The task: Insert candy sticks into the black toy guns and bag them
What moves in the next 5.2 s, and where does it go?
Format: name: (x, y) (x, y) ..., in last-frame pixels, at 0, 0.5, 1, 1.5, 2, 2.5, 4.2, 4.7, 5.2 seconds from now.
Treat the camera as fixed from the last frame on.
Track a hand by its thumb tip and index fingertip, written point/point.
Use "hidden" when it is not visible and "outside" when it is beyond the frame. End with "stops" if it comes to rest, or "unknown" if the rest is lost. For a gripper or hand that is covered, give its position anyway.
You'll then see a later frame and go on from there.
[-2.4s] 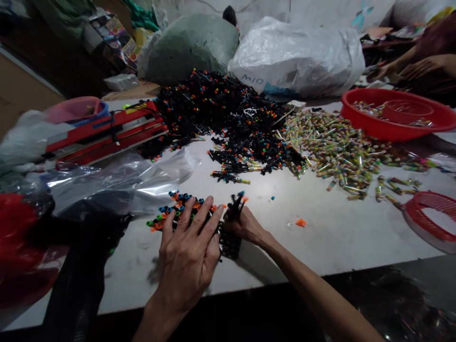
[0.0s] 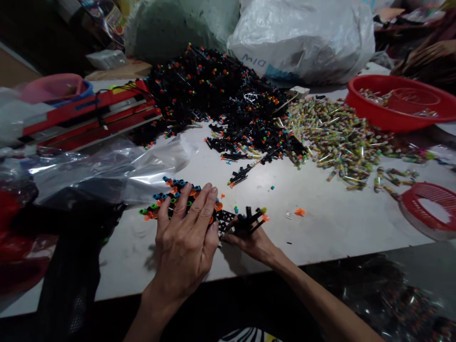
black toy gun: (240, 175) (240, 175) (251, 177) (241, 200) (231, 217) hidden hidden hidden hidden
black toy gun: hidden hidden hidden hidden hidden hidden hidden (258, 187) (228, 218)
left hand: (213, 224)/(219, 190) (221, 224)/(220, 189) (215, 226)/(219, 191) (214, 225)/(219, 191) (218, 225)/(225, 193) (217, 223)/(226, 194) (213, 208)/(220, 183) (214, 208)/(218, 184) (217, 208)/(219, 183)
right hand: (229, 234)/(228, 230) (240, 207)/(234, 206) (252, 189)/(251, 184) (226, 223)/(229, 222) (227, 224)/(225, 223) (249, 161)/(243, 159) unknown

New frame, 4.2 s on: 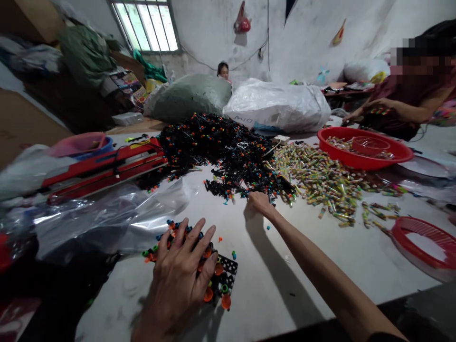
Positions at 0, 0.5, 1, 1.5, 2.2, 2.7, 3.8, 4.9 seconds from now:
black toy gun: hidden (254, 229) (226, 266) hidden hidden hidden hidden hidden
black toy gun: hidden hidden hidden hidden hidden hidden (237, 203) (231, 272)

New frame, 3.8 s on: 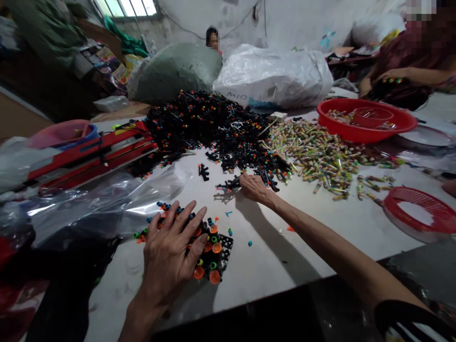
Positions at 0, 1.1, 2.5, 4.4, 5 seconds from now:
black toy gun: (232, 184) (226, 247) hidden hidden hidden
left hand: (202, 235)/(206, 209) (203, 235)/(207, 209) (222, 252)/(229, 246) unknown
right hand: (244, 188)/(241, 184) (230, 258)/(220, 233) (285, 176)/(283, 174) (286, 250)/(279, 245) (290, 250)/(278, 246)

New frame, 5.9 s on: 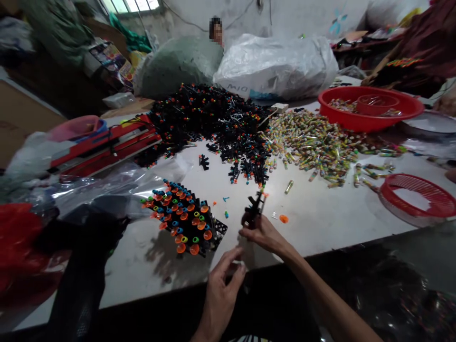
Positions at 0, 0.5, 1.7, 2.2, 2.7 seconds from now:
black toy gun: (252, 212) (216, 222) hidden hidden hidden
black toy gun: hidden hidden (256, 220) (263, 237) (266, 247)
candy stick tube: (289, 187) (289, 187) (282, 190) (270, 232) (271, 245)
left hand: (245, 263)/(246, 249) (246, 266)/(253, 266) (267, 216)/(268, 224) (266, 237)/(270, 248) (267, 247)/(269, 255)
right hand: (239, 232)/(241, 227) (221, 226)/(217, 224) (283, 191)/(283, 193) (272, 234)/(267, 234) (273, 243)/(269, 249)

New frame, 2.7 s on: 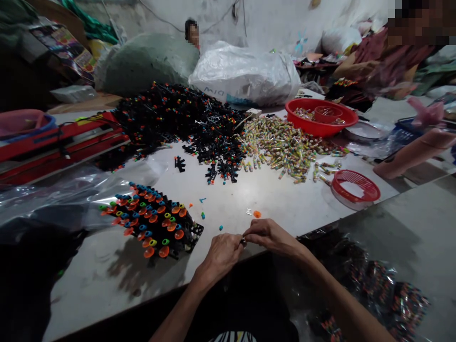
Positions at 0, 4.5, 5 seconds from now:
clear plastic bag: (82, 198) (74, 197) (5, 205)
left hand: (241, 242)/(243, 250) outside (115, 229)/(129, 223)

